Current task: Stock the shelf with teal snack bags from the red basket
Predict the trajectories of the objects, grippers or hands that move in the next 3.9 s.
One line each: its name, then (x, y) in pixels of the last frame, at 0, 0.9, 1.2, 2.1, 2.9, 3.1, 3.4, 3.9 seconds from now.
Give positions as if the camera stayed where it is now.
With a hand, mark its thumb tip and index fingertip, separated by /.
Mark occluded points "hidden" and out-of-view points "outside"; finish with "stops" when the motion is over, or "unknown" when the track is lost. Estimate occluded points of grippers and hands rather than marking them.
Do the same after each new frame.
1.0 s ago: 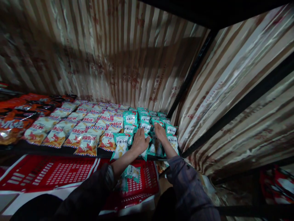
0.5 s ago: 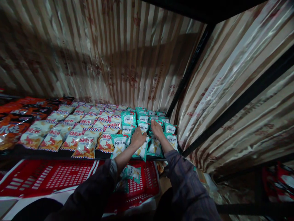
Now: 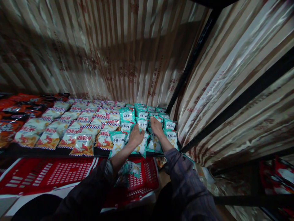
teal snack bag: (155, 143) (155, 143) (155, 143) (156, 142) (156, 140) (156, 139) stops
left hand: (142, 130)/(138, 124) (140, 150)/(137, 138) (139, 148)/(138, 135) (142, 145)/(140, 134) (155, 149)/(156, 140) stops
right hand: (152, 116)/(148, 121) (148, 137)/(145, 134) (146, 139)/(142, 136) (159, 142)/(159, 136) stops

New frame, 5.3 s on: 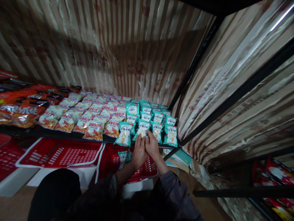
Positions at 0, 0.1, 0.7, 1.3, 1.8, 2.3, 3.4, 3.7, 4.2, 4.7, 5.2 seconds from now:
left hand: (144, 148)/(145, 137) (145, 148)/(146, 137) (143, 146)/(146, 136) (142, 146)/(146, 137) (127, 140)/(128, 131) (131, 147)/(136, 139) (142, 149)/(144, 139) (141, 150)/(144, 139) (130, 143)/(131, 133) (127, 140)/(124, 129) (129, 137)/(126, 127)
right hand: (147, 137)/(145, 130) (147, 136)/(145, 130) (149, 136)/(147, 130) (149, 136)/(146, 130) (137, 129)/(136, 125) (142, 137)/(140, 131) (155, 136)/(155, 130) (151, 137)/(150, 131) (135, 130)/(137, 123) (129, 125)/(135, 117) (130, 123)/(133, 119)

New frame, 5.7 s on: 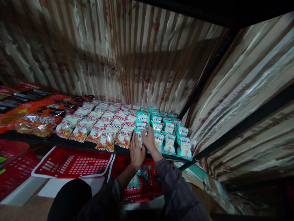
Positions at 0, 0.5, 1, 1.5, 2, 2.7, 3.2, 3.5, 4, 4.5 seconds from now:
right hand: (143, 130)/(147, 124) (142, 127)/(143, 122) (142, 125)/(141, 124) (140, 124)/(139, 124) (141, 124)/(140, 124) (142, 118)/(142, 117) (142, 118)/(142, 118) (147, 117)/(146, 116) (149, 145)/(148, 138) (148, 134)/(149, 128)

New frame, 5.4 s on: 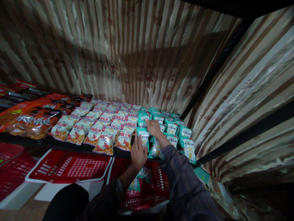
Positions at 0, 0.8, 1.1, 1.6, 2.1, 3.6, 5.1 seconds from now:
teal snack bag: (157, 147) (157, 147) (157, 147) (157, 145) (158, 140) (158, 141) (155, 146)
white and red snack bag: (105, 143) (105, 143) (105, 143) (105, 143) (105, 143) (105, 143) (109, 137)
left hand: (145, 146)/(140, 135) (144, 146)/(140, 135) (143, 144)/(139, 133) (144, 144)/(139, 134) (144, 145)/(139, 135) (145, 147)/(141, 137) (114, 144)/(108, 134)
right hand: (145, 118)/(145, 127) (147, 145)/(150, 134) (146, 146)/(148, 135) (151, 150)/(158, 141) (157, 143)/(161, 135) (152, 149)/(158, 139) (123, 140)/(127, 132)

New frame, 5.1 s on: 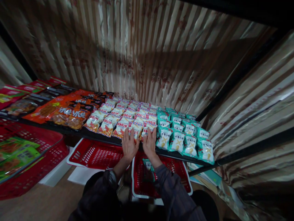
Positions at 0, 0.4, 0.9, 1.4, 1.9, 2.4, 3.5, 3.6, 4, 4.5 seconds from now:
left hand: (137, 138)/(132, 129) (138, 136)/(133, 127) (139, 134)/(135, 126) (139, 135)/(136, 127) (140, 136)/(137, 127) (140, 136)/(137, 127) (128, 132)/(126, 125) (128, 132)/(127, 125) (135, 132)/(132, 124) (137, 133)/(135, 124)
right hand: (145, 135)/(148, 128) (145, 135)/(149, 127) (147, 135)/(150, 127) (147, 136)/(149, 128) (146, 135)/(149, 126) (144, 135)/(147, 127) (137, 136)/(140, 127) (141, 138)/(144, 129) (145, 141)/(148, 132) (148, 143)/(149, 132)

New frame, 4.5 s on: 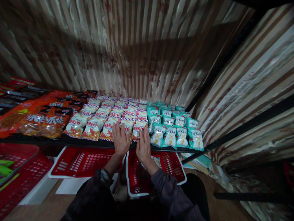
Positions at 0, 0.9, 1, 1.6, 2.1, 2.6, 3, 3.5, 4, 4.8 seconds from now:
white and red snack bag: (125, 130) (123, 134) (123, 134) (123, 134) (123, 134) (123, 134) (123, 134) (123, 134) (121, 135) (122, 132)
left hand: (127, 133)/(124, 124) (155, 135)/(150, 126) (155, 135)/(150, 126) (144, 137)/(143, 128) (143, 137)/(140, 126) (144, 136)/(140, 125) (145, 136)/(140, 125) (145, 135)/(140, 125) (132, 129)/(132, 121) (139, 118)/(139, 118)
right hand: (140, 141)/(140, 130) (160, 137)/(162, 129) (160, 136)/(161, 129) (147, 133)/(148, 126) (141, 122)/(147, 115) (141, 121)/(147, 116) (142, 122)/(146, 117) (141, 124)/(146, 117) (137, 131)/(133, 125) (134, 135)/(132, 130)

